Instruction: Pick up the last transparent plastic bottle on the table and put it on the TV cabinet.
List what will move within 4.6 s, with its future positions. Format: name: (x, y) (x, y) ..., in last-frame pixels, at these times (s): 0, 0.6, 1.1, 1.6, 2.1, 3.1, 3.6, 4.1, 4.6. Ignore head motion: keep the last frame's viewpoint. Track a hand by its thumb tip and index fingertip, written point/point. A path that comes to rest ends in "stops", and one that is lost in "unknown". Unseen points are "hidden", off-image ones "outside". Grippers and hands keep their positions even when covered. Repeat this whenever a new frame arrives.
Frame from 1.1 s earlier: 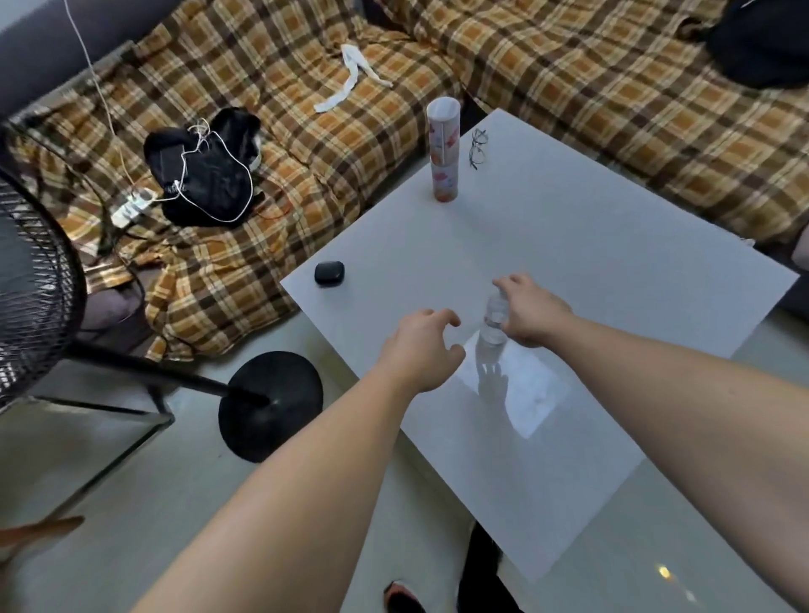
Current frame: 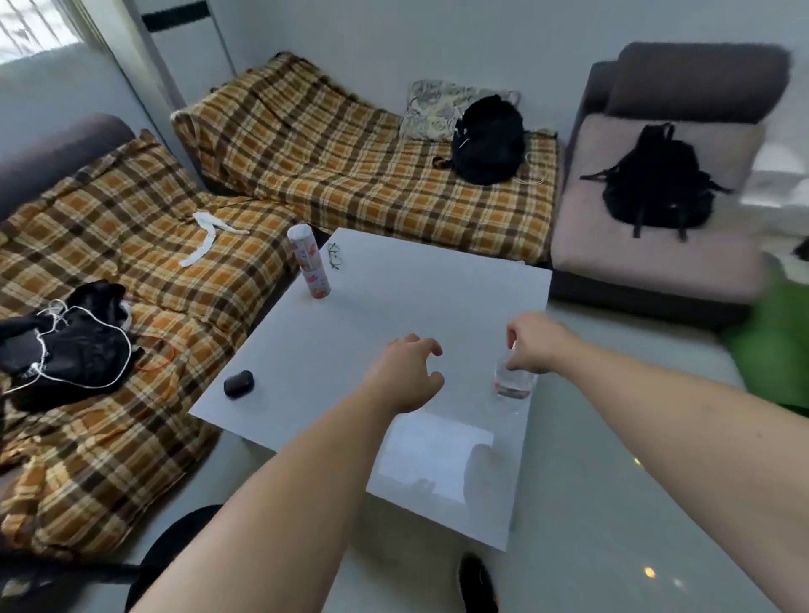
clear plastic bottle with red and white label: (514, 373) outside hidden hidden hidden hidden hidden hidden hidden
left hand: (438, 371)/(438, 348) outside unknown
right hand: (511, 363)/(513, 355) outside unknown

